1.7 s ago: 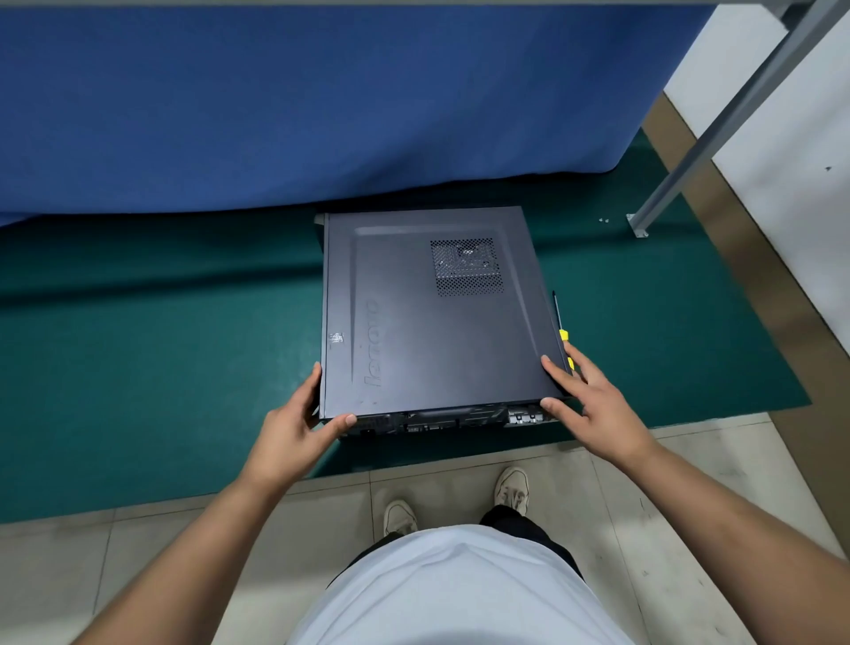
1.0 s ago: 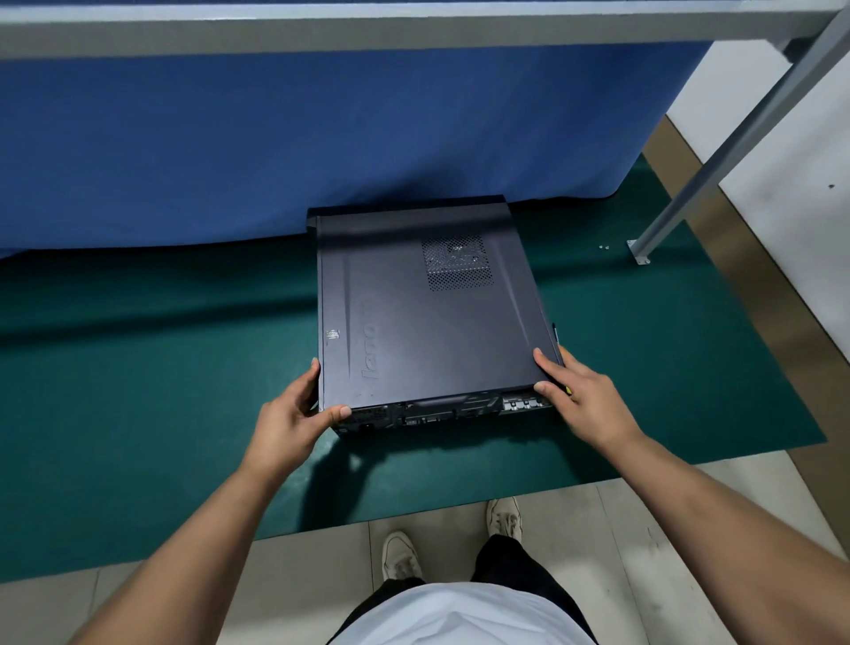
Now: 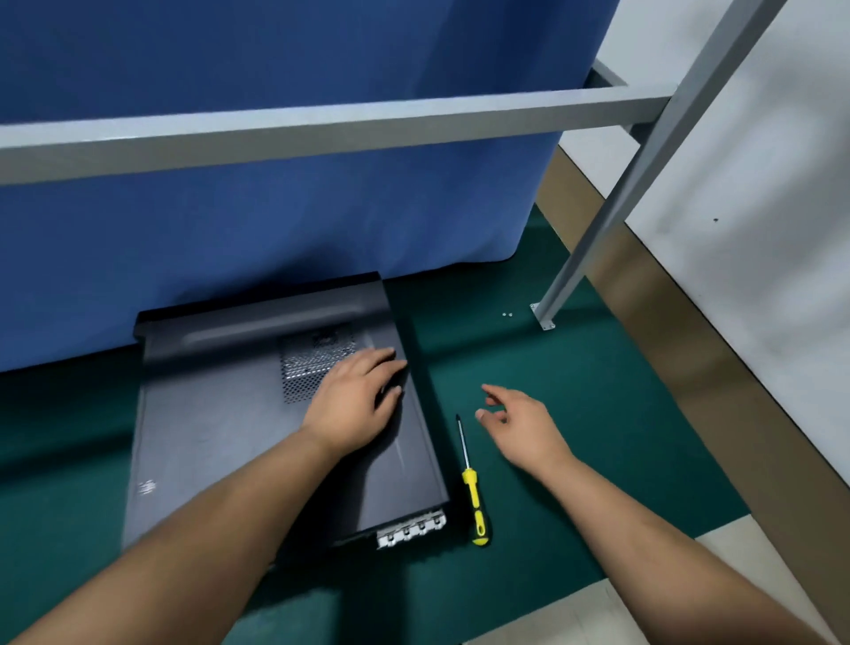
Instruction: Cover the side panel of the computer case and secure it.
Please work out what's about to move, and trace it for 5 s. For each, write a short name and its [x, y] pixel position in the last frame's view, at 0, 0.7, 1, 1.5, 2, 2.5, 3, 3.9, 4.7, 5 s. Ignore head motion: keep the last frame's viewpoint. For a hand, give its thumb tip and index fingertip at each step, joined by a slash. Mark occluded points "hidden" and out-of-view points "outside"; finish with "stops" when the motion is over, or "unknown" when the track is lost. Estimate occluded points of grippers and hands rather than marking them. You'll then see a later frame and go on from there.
yellow and green screwdriver: [470, 479] [470, 479] [470, 479] [470, 479] [470, 479] [470, 479] [470, 479] [452, 512] [431, 578] [442, 599]
small silver screw: [510, 314] [511, 313] [499, 338] [457, 420] [406, 487] [404, 477] [391, 472] [353, 462] [323, 531] [344, 546]
left hand: [398, 383]/[402, 359] [411, 352]/[413, 353] [413, 351]/[414, 353] [453, 427]/[465, 416] [406, 493]/[409, 488] [405, 481]/[400, 485] [381, 467]/[374, 472] [360, 468]/[355, 462] [338, 529]/[344, 513] [350, 537]/[351, 531]
right hand: [485, 408]/[486, 386] [525, 313]/[514, 315] [517, 333]/[511, 332] [457, 430]/[458, 424] [406, 486]/[415, 470] [415, 463]/[410, 456] [485, 461]/[477, 461] [468, 526]/[456, 520] [450, 595]/[437, 583] [460, 628]/[450, 603]

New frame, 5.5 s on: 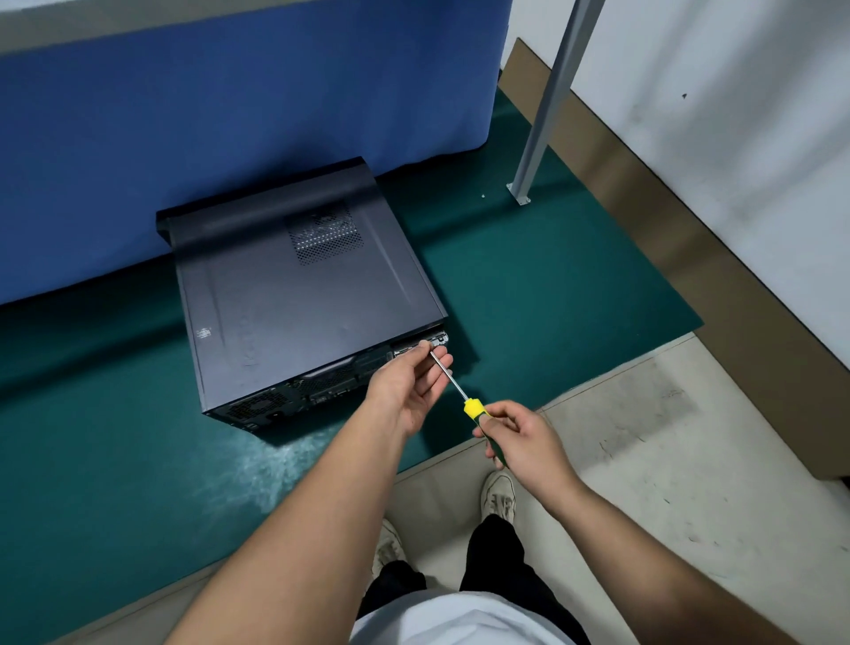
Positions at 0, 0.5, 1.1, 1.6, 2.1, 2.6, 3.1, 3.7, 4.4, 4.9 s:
yellow and green screwdriver: [474, 408] [471, 394] [468, 392] [473, 385] [465, 388] [465, 388] [466, 387] [471, 384] [468, 385] [463, 383]
small silver screw: [429, 347] [437, 330] stops
left hand: [431, 346]/[436, 348] [438, 334]/[444, 333] [427, 337]/[429, 343] [411, 362]/[414, 304] [418, 361]/[414, 303] [448, 364]/[462, 361] [455, 354]/[455, 351] [445, 345]/[440, 338] [416, 347]/[420, 295] [416, 346]/[421, 294]
right hand: [482, 420]/[476, 419] [476, 404]/[471, 403] [474, 400]/[466, 401] [481, 383]/[462, 405] [462, 387]/[461, 401] [474, 384]/[454, 405] [473, 398]/[460, 413] [483, 393]/[468, 408] [467, 386]/[473, 399] [462, 377]/[451, 401]

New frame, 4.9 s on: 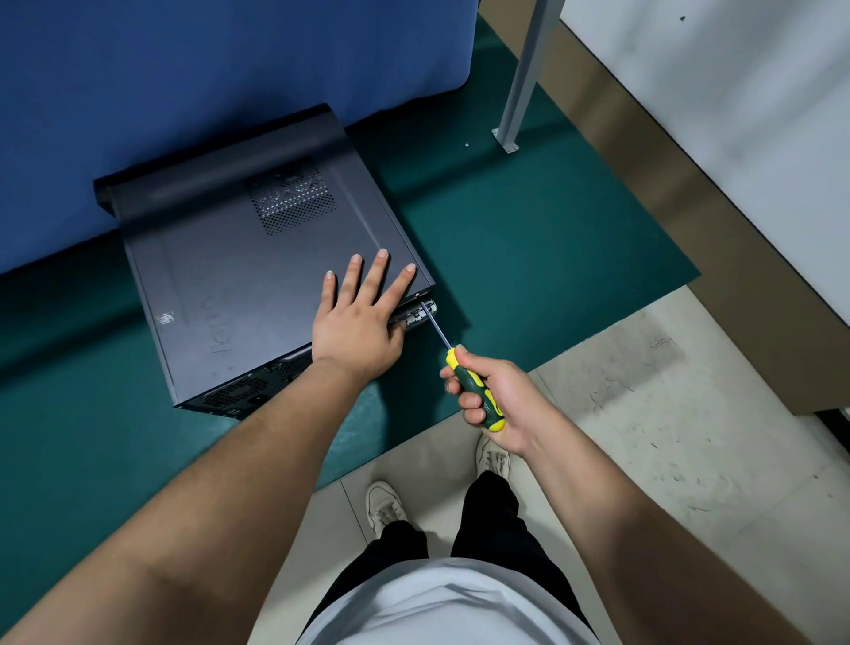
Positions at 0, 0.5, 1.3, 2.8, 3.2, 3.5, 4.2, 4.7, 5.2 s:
yellow and green screwdriver: [454, 358] [512, 304] [485, 139] [431, 284] [417, 296] [390, 316] [385, 314] [380, 330] [345, 413]
small silver screw: [466, 144] [466, 144] [466, 144] [391, 315] [367, 290] [347, 267] [291, 291] [296, 300] [263, 373]
left hand: [402, 319]/[403, 262] [390, 261]/[394, 241] [382, 165]/[386, 181] [379, 316]/[389, 312] [352, 287]/[354, 282] [336, 271]/[339, 270] [297, 296]/[299, 284] [299, 309]/[302, 299] [265, 382]/[273, 380]
right hand: [453, 351]/[442, 377] [492, 310]/[500, 325] [472, 145]/[477, 148] [383, 315]/[398, 308] [375, 313]/[379, 321] [364, 337]/[375, 332] [413, 321]/[404, 315] [407, 335]/[398, 329] [358, 427]/[362, 428]

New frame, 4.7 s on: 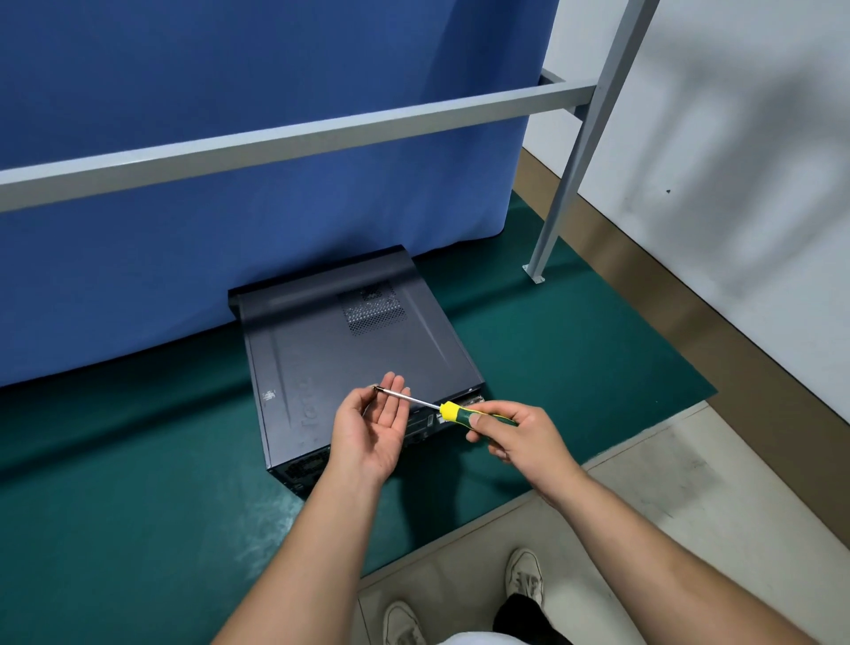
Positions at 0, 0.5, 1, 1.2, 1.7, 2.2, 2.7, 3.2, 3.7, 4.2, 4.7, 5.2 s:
yellow and green screwdriver: [450, 411] [417, 480] [377, 538] [376, 530] [367, 525] [364, 525] [363, 519] [356, 519] [361, 519] [358, 521] [351, 521] [357, 516]
small silver screw: [376, 387] [346, 443] [346, 450] [350, 446] [346, 445] stops
left hand: [384, 392]/[387, 385] [350, 451]/[357, 449] [326, 496]/[334, 482] [300, 493]/[315, 443] [303, 507]/[311, 432] [303, 509]/[311, 433] [304, 510]/[311, 434] [321, 481]/[327, 479] [365, 474]/[345, 481] [354, 487]/[351, 470] [346, 478]/[345, 459] [344, 475]/[344, 455]
right hand: [471, 417]/[465, 411] [428, 494]/[430, 496] [383, 554]/[375, 564] [383, 546]/[373, 556] [372, 538]/[360, 548] [369, 539]/[355, 547] [360, 528]/[358, 537] [357, 530]/[344, 551] [356, 539]/[362, 538] [351, 541]/[362, 545] [346, 534]/[341, 551] [364, 526]/[353, 533]

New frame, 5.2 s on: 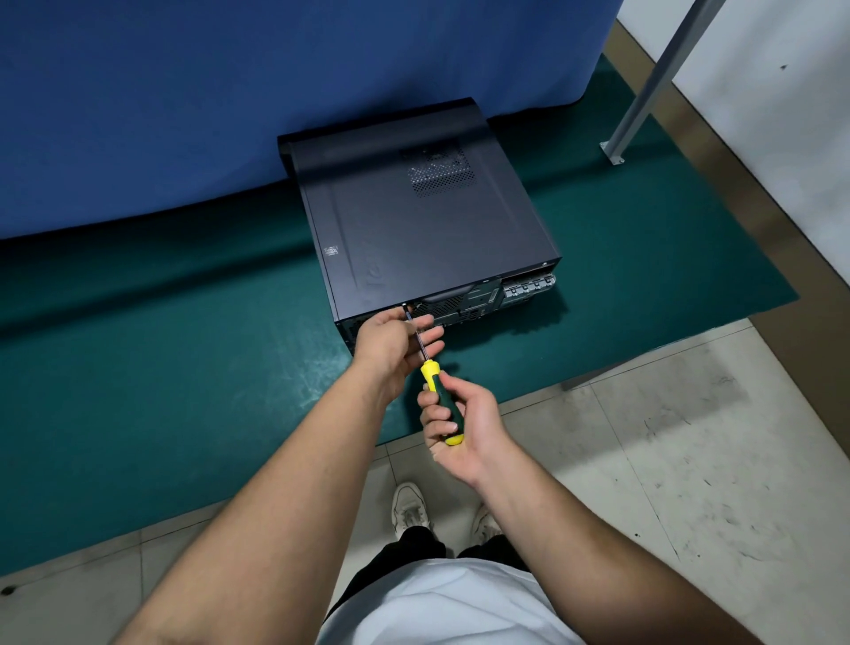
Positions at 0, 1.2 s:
yellow and green screwdriver: [430, 370] [466, 362]
right hand: [436, 379]/[427, 384] [462, 365]/[461, 378]

